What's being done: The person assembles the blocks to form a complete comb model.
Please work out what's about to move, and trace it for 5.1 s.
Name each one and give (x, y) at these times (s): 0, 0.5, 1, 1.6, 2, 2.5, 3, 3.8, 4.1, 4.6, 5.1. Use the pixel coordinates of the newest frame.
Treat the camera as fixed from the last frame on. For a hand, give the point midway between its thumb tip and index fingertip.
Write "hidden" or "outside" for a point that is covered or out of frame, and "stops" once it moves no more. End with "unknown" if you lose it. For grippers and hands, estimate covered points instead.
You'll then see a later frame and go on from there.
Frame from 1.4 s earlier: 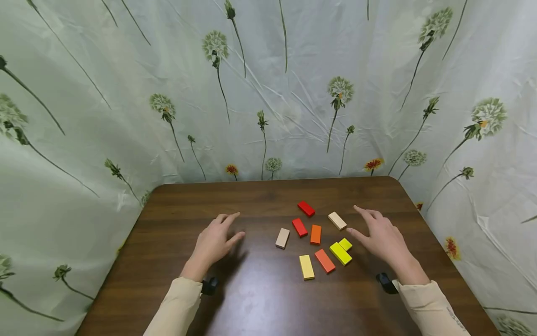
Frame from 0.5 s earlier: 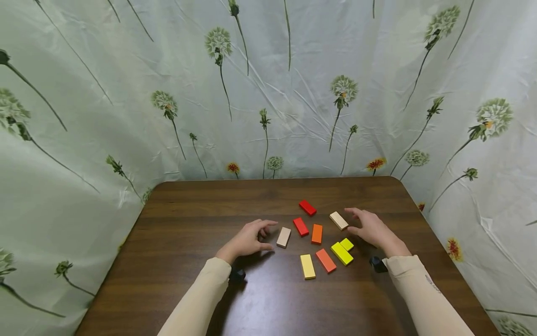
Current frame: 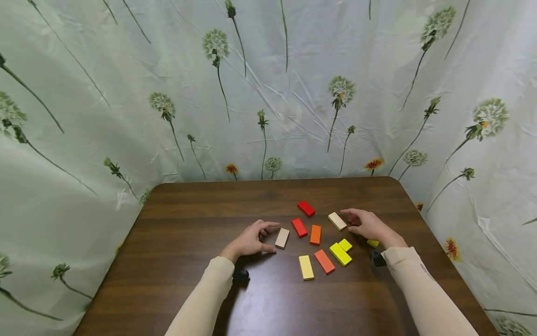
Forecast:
plain wooden rectangular block: (282, 238) (282, 238) (282, 238) (283, 238) (282, 238) (282, 238) (280, 234) (261, 206) stops
left hand: (276, 239) (278, 240) (278, 240) (278, 240) (279, 239) (280, 239) (278, 237) (257, 208) stops

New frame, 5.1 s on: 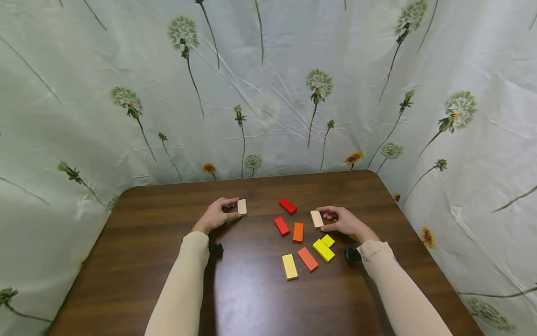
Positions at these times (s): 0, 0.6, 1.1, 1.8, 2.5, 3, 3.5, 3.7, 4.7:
plain wooden rectangular block: (317, 218) (318, 214) (298, 211) (269, 219) (251, 223) (247, 223) (245, 222) stops
right hand: (317, 221) (319, 217) (299, 212) (269, 221) (251, 226) (246, 226) (243, 224) stops

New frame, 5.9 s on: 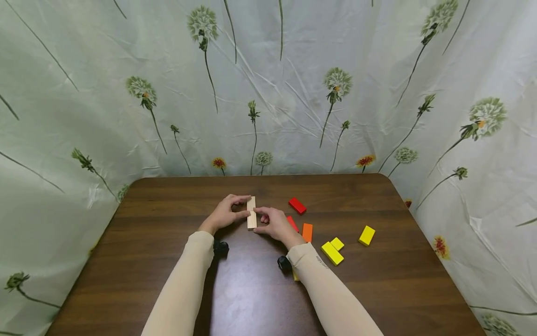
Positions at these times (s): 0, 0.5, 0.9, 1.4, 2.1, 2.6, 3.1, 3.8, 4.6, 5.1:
red rectangular block: (297, 205) (297, 205) (297, 205) (297, 205) (296, 205) (295, 208) (295, 208) (297, 207) (289, 204) (277, 210)
right hand: (250, 222) (250, 222) (251, 221) (275, 206) (293, 206) (294, 209) (295, 210) (297, 209) (288, 207) (276, 214)

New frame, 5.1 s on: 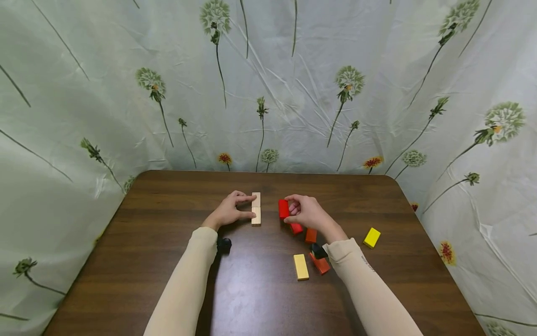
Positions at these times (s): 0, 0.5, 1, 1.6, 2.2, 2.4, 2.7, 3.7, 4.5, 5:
red rectangular block: (284, 208) (273, 218) (265, 226) (259, 234) stops
right hand: (282, 212) (271, 222) (262, 231) (256, 237) stops

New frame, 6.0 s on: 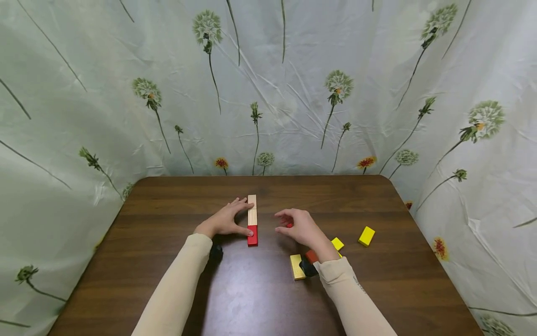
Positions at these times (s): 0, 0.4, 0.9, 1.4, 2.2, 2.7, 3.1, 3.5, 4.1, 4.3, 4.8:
small yellow cube: (337, 244) (337, 244) (337, 244) (337, 244) (337, 243) (337, 241) (340, 239) (341, 237) (341, 236) (340, 233) (317, 233)
right hand: (273, 225) (301, 221) (322, 225) (334, 232) (338, 242) (339, 241) (340, 242) (344, 244) (345, 242) (343, 239) (321, 239)

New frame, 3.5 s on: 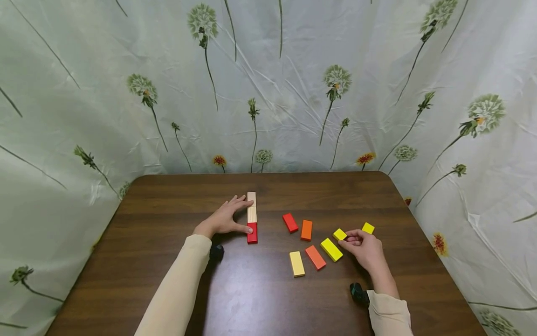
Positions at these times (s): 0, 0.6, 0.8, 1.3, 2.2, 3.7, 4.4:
small yellow cube: (340, 234) (340, 233) (339, 230) (316, 230) (267, 242) (252, 247) (252, 247)
right hand: (343, 241) (344, 239) (342, 236) (320, 236) (269, 247) (254, 250) (252, 247)

